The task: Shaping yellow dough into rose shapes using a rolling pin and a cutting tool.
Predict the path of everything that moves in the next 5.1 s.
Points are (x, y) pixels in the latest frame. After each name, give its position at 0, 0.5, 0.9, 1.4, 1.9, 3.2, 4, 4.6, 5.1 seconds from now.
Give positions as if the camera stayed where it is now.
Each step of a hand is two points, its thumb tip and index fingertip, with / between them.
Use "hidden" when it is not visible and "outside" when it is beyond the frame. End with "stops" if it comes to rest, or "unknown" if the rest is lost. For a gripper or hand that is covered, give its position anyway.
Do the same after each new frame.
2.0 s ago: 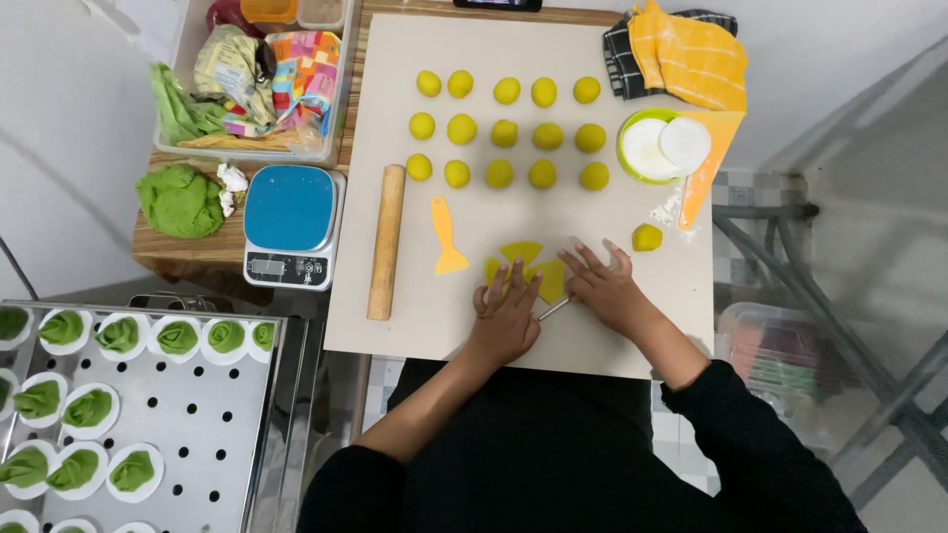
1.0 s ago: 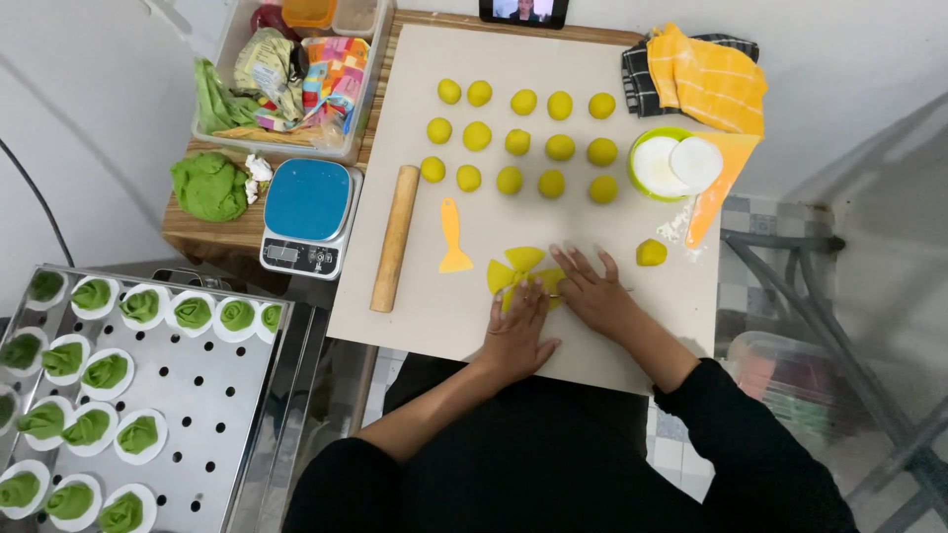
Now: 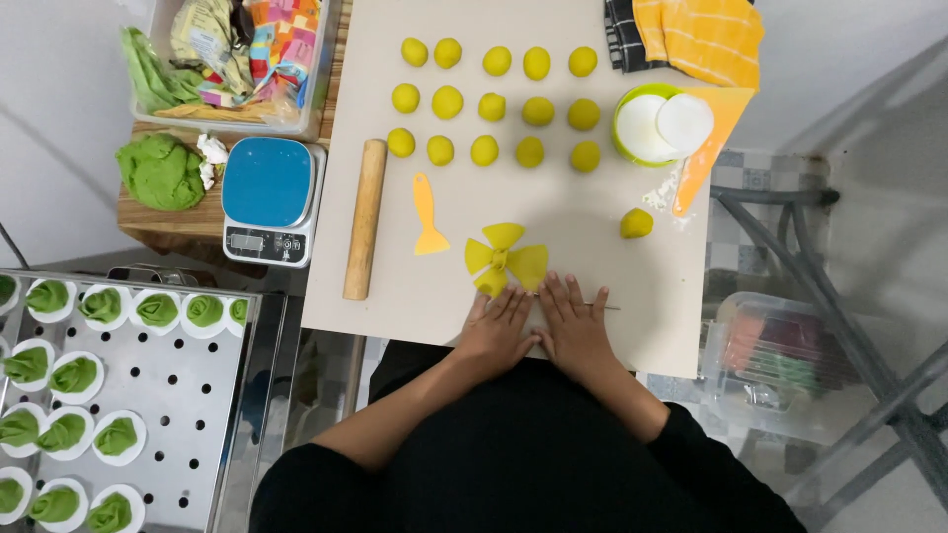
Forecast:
thin metal stick: (563, 303) (572, 311) (551, 295) (562, 285) (571, 271) (576, 255) (593, 249) stops
left hand: (543, 338)/(531, 293) (547, 336)/(540, 288) (560, 314)/(541, 263) (576, 308)/(551, 251) (590, 281)/(565, 229) (555, 257)/(554, 219) (540, 251)/(540, 239) (548, 249)/(550, 239) (544, 251)/(544, 251)
right hand: (535, 330)/(541, 287) (579, 316)/(593, 315) (549, 295)/(559, 296) (567, 279)/(578, 280) (580, 257)/(588, 249) (581, 257)/(587, 260) (574, 261)/(577, 260) (572, 259)/(575, 257) (551, 274)/(558, 256)

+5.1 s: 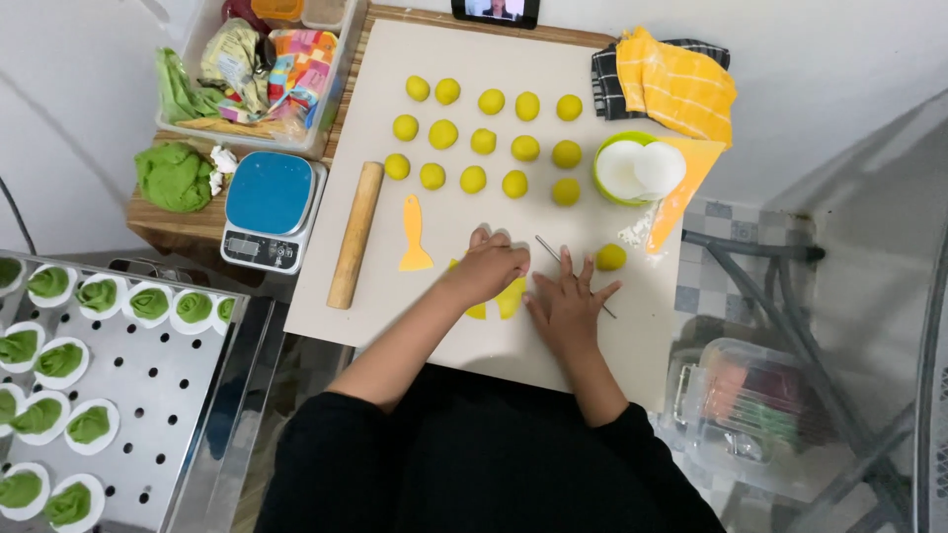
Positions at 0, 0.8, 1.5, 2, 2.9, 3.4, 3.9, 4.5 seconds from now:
yellow dough piece cut into petals: (487, 284) (474, 285) (472, 282) stops
left hand: (523, 273)/(523, 273) (485, 267)/(490, 267) (466, 271)/(474, 261) (469, 269)/(472, 265) (459, 261)/(468, 250) (455, 266)/(464, 254) (454, 271)/(466, 253) (451, 275)/(464, 253)
right hand: (530, 296)/(537, 280) (501, 289)/(504, 286) (481, 289)/(489, 278) (485, 288)/(486, 287) (472, 299)/(485, 285) (472, 289)/(487, 278) (473, 272)/(476, 273) (479, 268)/(479, 270)

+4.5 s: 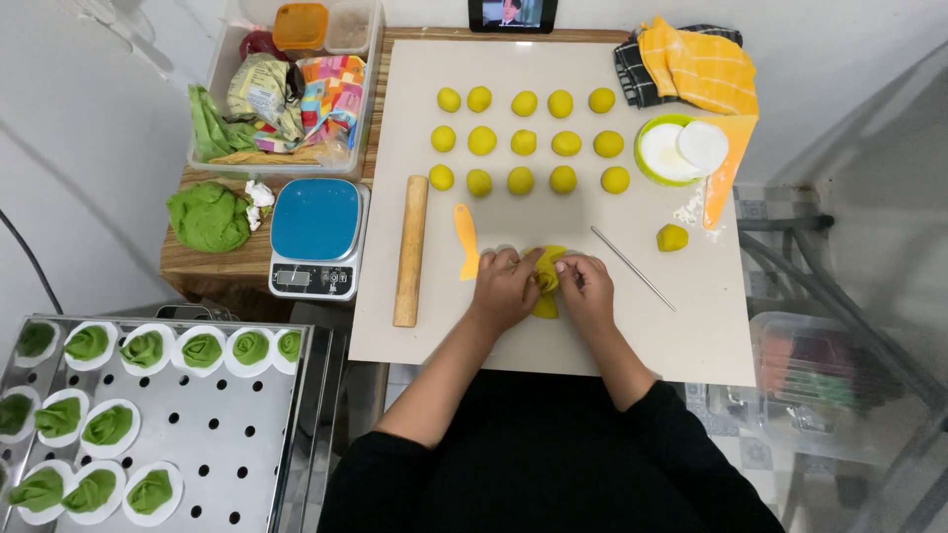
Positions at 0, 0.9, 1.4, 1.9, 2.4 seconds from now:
thin metal stick: (633, 268) (633, 268) (633, 268) (631, 269) (611, 279)
left hand: (528, 276)/(540, 251) (521, 301)/(529, 274) (526, 304)/(532, 276) (521, 297)/(519, 264) (519, 291)/(509, 259)
right hand: (560, 264)/(558, 266) (557, 264)/(557, 268) (559, 264)/(557, 267) (633, 289)/(650, 284) (616, 312)/(620, 315)

